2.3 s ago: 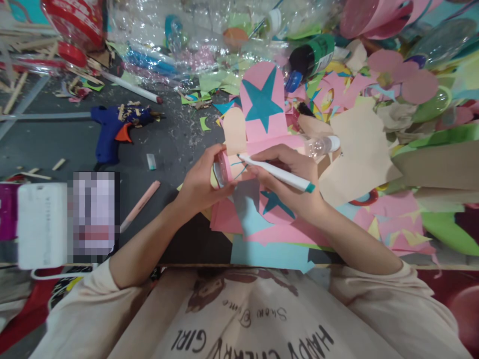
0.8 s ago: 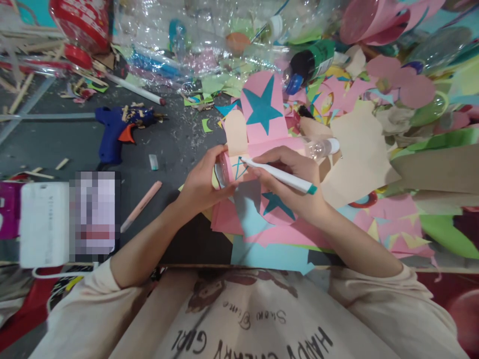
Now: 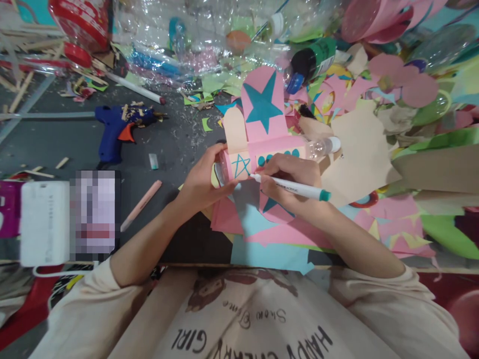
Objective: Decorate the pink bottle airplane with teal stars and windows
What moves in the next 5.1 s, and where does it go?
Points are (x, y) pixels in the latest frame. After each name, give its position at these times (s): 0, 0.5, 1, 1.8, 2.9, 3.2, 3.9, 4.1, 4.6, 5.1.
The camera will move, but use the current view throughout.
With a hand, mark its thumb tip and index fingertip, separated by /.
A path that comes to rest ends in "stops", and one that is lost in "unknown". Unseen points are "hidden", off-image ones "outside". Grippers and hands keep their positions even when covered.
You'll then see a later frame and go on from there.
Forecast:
white marker with teal end: (292, 186) (273, 181) (287, 185) (279, 181) (287, 177) (288, 177) (284, 173) (289, 175) (282, 181) (275, 182)
right hand: (260, 177)/(269, 192) (245, 183)/(242, 178) (257, 180)/(260, 192) (251, 183)/(247, 179) (253, 173)/(253, 173) (254, 172)/(255, 173) (254, 169)/(253, 167) (257, 169)/(259, 169) (251, 181)/(250, 178) (248, 184)/(243, 179)

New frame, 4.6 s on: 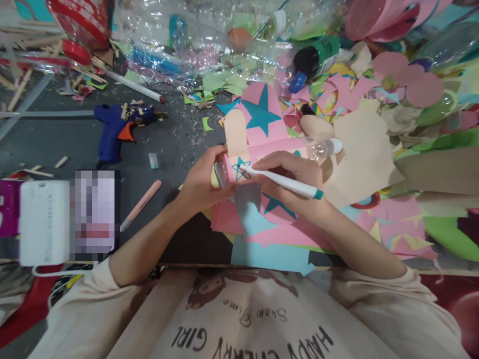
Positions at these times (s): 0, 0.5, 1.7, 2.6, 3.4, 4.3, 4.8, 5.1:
white marker with teal end: (284, 182) (276, 182) (282, 182) (286, 181) (289, 178) (291, 177) (293, 180) (294, 180)
right hand: (252, 181)/(250, 178) (249, 185)/(243, 180) (251, 184)/(247, 181) (253, 179)/(250, 181) (257, 174)/(256, 175) (258, 175)/(258, 178) (258, 174)/(259, 178) (263, 172)/(262, 176)

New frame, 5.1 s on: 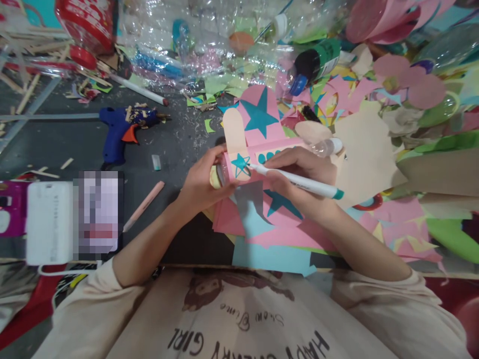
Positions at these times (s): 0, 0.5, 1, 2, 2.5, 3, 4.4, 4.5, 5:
white marker with teal end: (296, 182) (283, 185) (282, 189) (285, 188) (291, 184) (289, 185) (295, 184) (295, 183) (303, 180)
right hand: (265, 173)/(264, 178) (254, 182)/(249, 183) (253, 187)/(249, 191) (255, 183)/(252, 186) (261, 179)/(260, 184) (260, 179)/(259, 187) (262, 178)/(263, 189) (263, 177)/(264, 188) (267, 174)/(269, 183)

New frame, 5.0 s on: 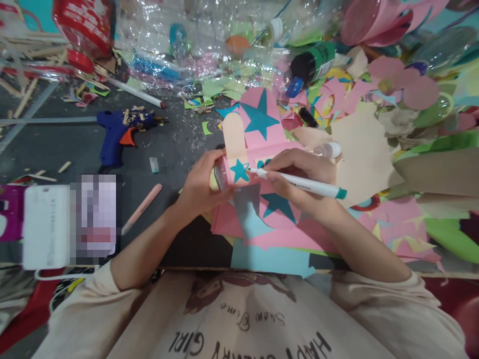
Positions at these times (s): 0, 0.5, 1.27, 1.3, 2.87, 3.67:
pink bottle airplane with teal stars: (269, 157) (270, 157) (269, 157) (269, 157) (259, 121) (241, 166)
white marker with teal end: (299, 182) (291, 182) (294, 180) (294, 180) (301, 176) (298, 158)
left hand: (236, 186)/(229, 157) (236, 186)/(230, 156) (237, 187)/(230, 157) (237, 186)/(230, 156) (239, 182)/(217, 147) (181, 171)/(195, 162)
right hand: (263, 177)/(266, 185) (257, 178)/(256, 183) (261, 175)/(261, 182) (261, 175)/(261, 181) (266, 180)/(296, 138) (272, 191)/(273, 140)

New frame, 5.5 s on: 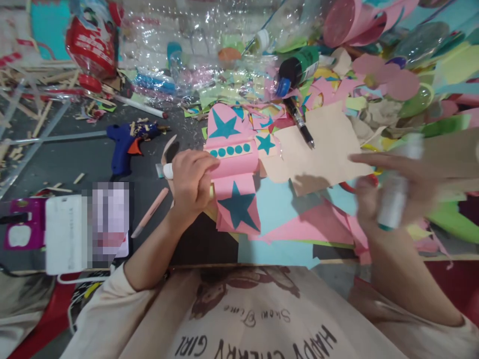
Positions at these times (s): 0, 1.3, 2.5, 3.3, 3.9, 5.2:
white marker with teal end: (398, 187) (341, 151) (295, 165) (311, 160) (336, 158) (303, 177)
left hand: (210, 170)/(222, 165) (218, 166)/(218, 153) (216, 167)/(217, 147) stops
right hand: (320, 176)/(324, 154) (327, 139)/(304, 129) (263, 162)/(262, 165) (274, 155)/(280, 162) (291, 144)/(295, 158) (273, 163)/(271, 173)

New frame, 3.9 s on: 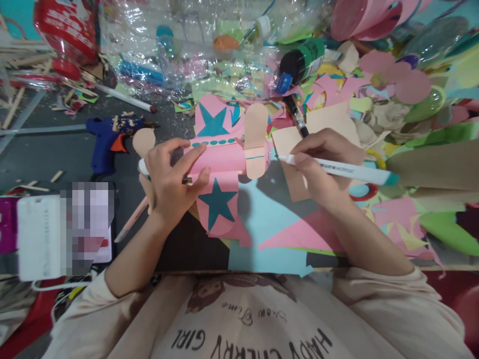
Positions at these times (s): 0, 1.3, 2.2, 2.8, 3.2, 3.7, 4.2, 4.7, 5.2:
white marker with teal end: (337, 169) (299, 186) (314, 176) (298, 166) (299, 170) (291, 180) (302, 167) (307, 173) (306, 181)
right hand: (288, 150)/(291, 165) (268, 169)/(265, 180) (270, 164)/(269, 169) (265, 158)/(265, 157) (262, 163)/(262, 166) (256, 173)/(257, 180) (267, 159)/(267, 161) (266, 164)/(271, 172) (268, 171)/(279, 185)

